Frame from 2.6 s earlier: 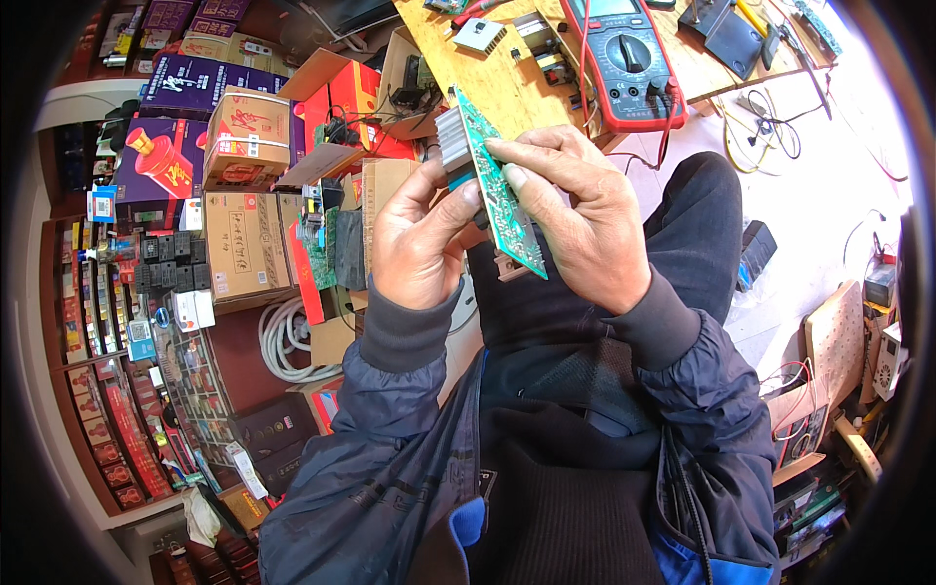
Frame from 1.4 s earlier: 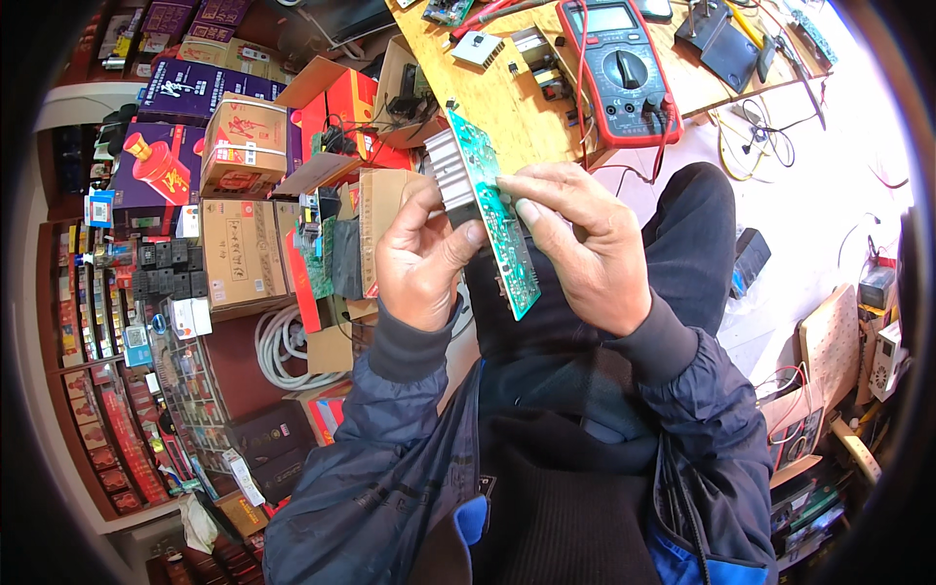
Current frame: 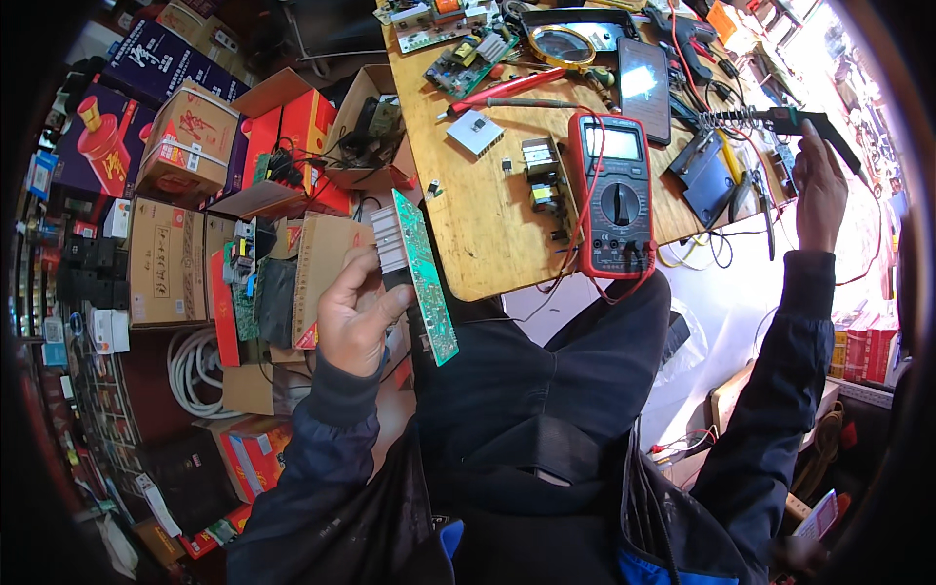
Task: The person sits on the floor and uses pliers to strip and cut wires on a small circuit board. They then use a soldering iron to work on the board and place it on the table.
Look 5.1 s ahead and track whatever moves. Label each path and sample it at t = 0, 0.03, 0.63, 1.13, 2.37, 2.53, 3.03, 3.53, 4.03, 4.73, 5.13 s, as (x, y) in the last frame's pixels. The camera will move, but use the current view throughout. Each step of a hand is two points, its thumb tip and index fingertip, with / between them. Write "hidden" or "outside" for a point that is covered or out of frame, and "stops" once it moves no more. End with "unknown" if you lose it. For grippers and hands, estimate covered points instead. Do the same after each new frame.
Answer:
green circuit board with heat sink: (418, 273) (417, 274) (468, 250) stops
green soldering gun: (793, 121) (793, 121) (864, 260) (781, 318) (776, 323) (782, 335) (805, 349) (805, 361) (808, 353) (814, 331) (817, 329)
left hand: (409, 293)/(403, 256) (410, 292)/(403, 255) (454, 259)/(451, 222) (457, 256)/(452, 217) (387, 176)/(380, 131) (437, 101)/(437, 80) (525, 57)/(525, 53) (626, 80)/(625, 73) (607, 34)/(604, 28) (502, 47)/(503, 44) (496, 51)/(497, 48)
right hand: (811, 135)/(798, 125) (815, 135)/(803, 125) (869, 305)/(868, 274) (800, 359)/(798, 332) (787, 359)/(797, 331) (794, 361)/(802, 331) (817, 372)/(827, 349) (820, 382)/(824, 363) (820, 387)/(817, 358) (826, 367)/(822, 331) (829, 369)/(828, 333)

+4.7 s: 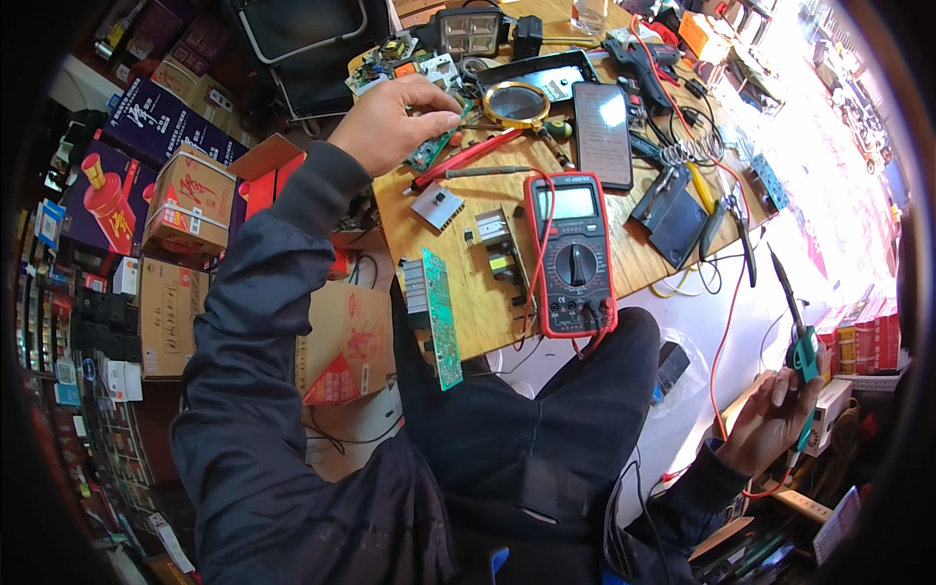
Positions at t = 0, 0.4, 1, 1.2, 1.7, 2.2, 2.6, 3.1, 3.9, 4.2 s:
green soldering gun: (803, 352) (806, 351) (803, 363) (799, 363) (792, 362) (799, 355) (811, 339) (812, 269) (806, 245) (798, 263)
gold-rimmed magnifying glass: (515, 102) (515, 102) (527, 110) (523, 97) (393, 35) (384, 45) (234, 206) (306, 363) (293, 411) (275, 304)
left hand: (452, 119)/(455, 113) (450, 121)/(453, 115) (510, 135)/(539, 89) (508, 126)/(533, 71) (422, 44)/(394, 33) (368, 42)/(382, 53) (226, 184)/(240, 190) (317, 361)/(303, 364) (293, 404)/(295, 404) (269, 288)/(278, 288)
right hand: (818, 387)/(812, 350) (821, 389)/(818, 352) (818, 394)/(818, 362) (815, 396)/(815, 364) (813, 389)/(810, 358) (813, 385)/(808, 356) (820, 366)/(808, 348) (816, 317)/(815, 297) (819, 278)/(811, 258) (819, 294)/(810, 283)

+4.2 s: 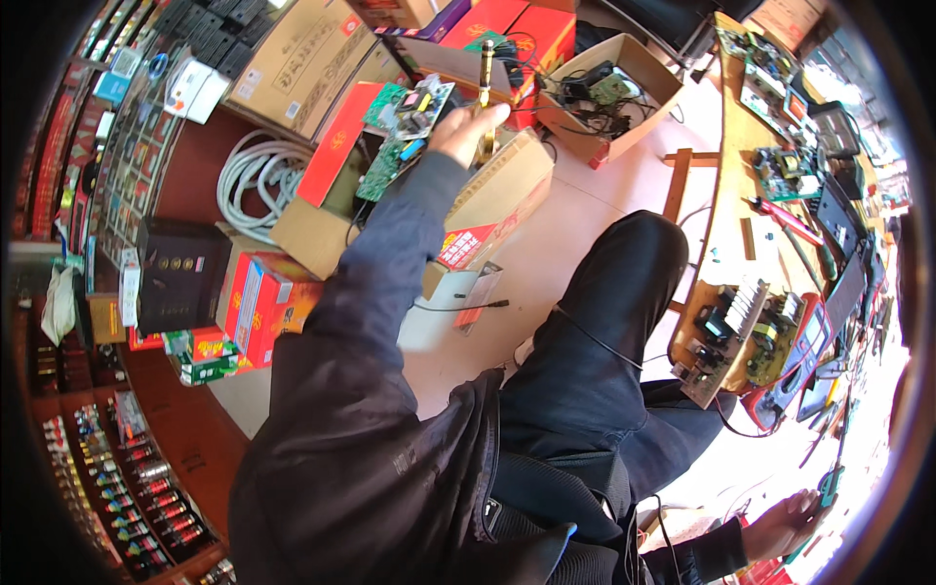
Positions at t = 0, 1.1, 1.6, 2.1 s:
green soldering gun: (829, 486) (813, 510) (788, 525) (777, 534)
left hand: (498, 109)/(493, 114) (507, 60)/(491, 57) (756, 147)/(759, 149) (839, 186)/(837, 181)
right hand: (820, 512)/(824, 502) (801, 529)/(811, 514) (780, 556)/(794, 536) (772, 561)/(783, 544)

